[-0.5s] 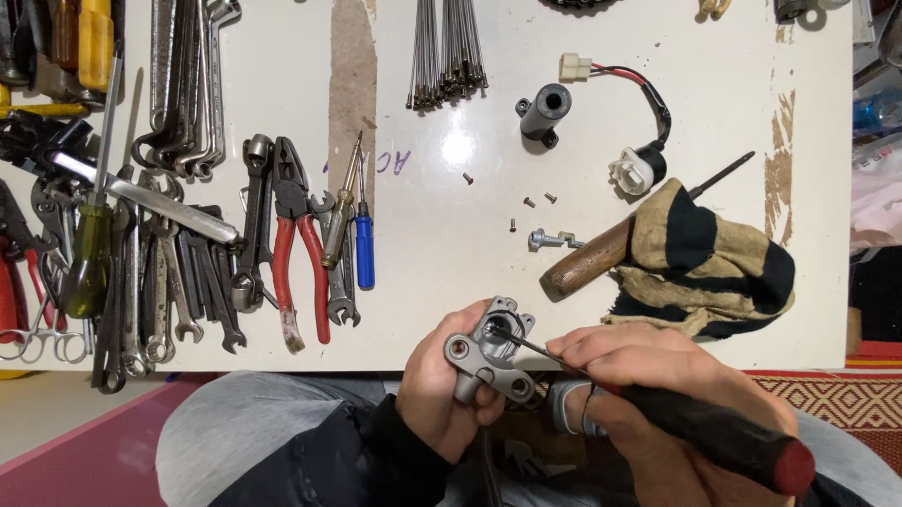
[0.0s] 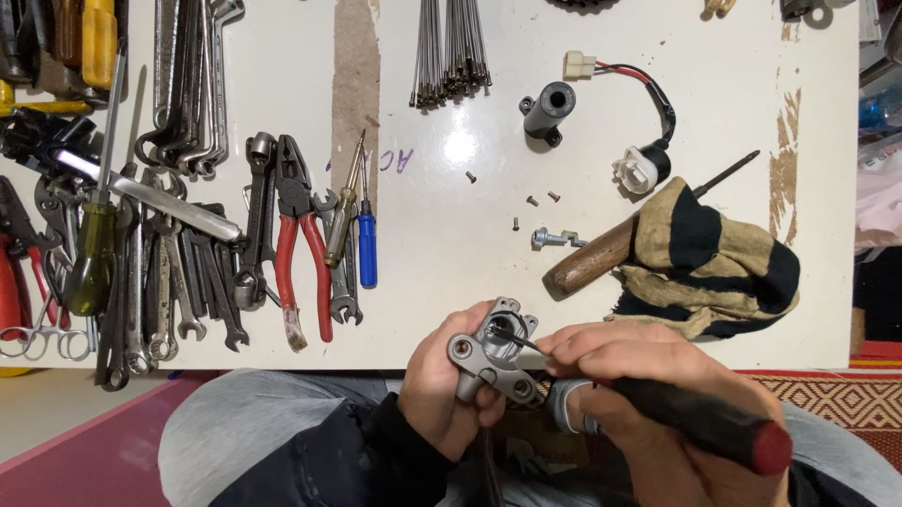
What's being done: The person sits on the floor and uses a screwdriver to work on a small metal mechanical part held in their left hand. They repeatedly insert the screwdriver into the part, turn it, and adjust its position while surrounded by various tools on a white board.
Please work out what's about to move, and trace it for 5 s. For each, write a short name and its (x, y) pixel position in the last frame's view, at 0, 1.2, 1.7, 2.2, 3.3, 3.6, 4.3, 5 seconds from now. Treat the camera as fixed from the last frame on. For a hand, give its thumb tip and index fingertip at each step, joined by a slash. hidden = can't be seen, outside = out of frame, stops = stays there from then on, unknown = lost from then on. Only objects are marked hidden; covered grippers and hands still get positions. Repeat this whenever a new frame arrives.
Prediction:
grey metal ignition lock housing: (493, 353) (494, 362) (498, 362) (500, 366) stops
black-handled screwdriver with red cap: (623, 386) (634, 400) (667, 421) (654, 387) (636, 415) (640, 428) (672, 428) (668, 448)
left hand: (479, 304)/(502, 338) (476, 314)/(528, 321) (476, 314)/(530, 310) (489, 324)/(536, 329) (488, 318)/(512, 357) (493, 321)/(531, 343) (499, 328)/(533, 355) (498, 321)/(534, 325)
right hand: (590, 378)/(584, 364) (589, 400)/(597, 379) (626, 395)/(626, 382) (629, 375)/(614, 357) (601, 408)/(597, 400) (604, 412)/(608, 399) (628, 404)/(625, 398) (619, 417)/(626, 413)

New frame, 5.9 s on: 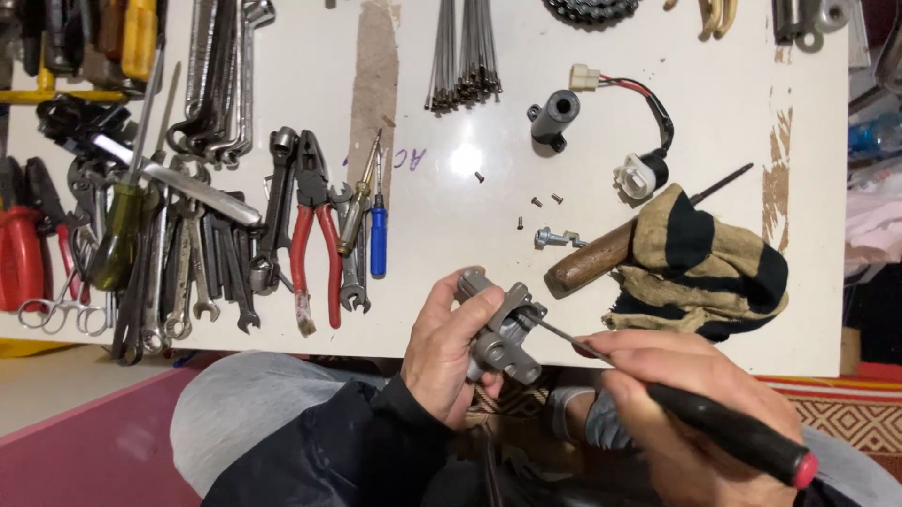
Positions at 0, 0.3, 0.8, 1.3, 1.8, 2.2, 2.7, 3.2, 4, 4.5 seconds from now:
grey metal ignition lock housing: (496, 330) (480, 300) (476, 322) (482, 360) (500, 421) (501, 475) (460, 458) (482, 373) (465, 446) (451, 283)
black-handled screwdriver with red cap: (655, 390) (650, 347) (636, 312) (642, 311) (660, 326) (663, 356) (668, 416) (766, 479) outside (586, 358)
left hand: (494, 288)/(487, 276) (478, 281)/(445, 242) (493, 332)/(463, 285) (513, 373)/(478, 325) (537, 452)/(506, 393) outside/(508, 446) (465, 488)/(448, 388) (432, 359)/(478, 315) (436, 427)/(478, 384) (437, 235)/(455, 253)
right hand: (611, 375)/(610, 368) (637, 354)/(640, 331) (656, 319)/(647, 307) (657, 312)/(650, 307) (678, 328)/(669, 321) (677, 354)/(669, 344) (698, 421)/(686, 408) (825, 486)/outside outside (633, 373)/(583, 368)

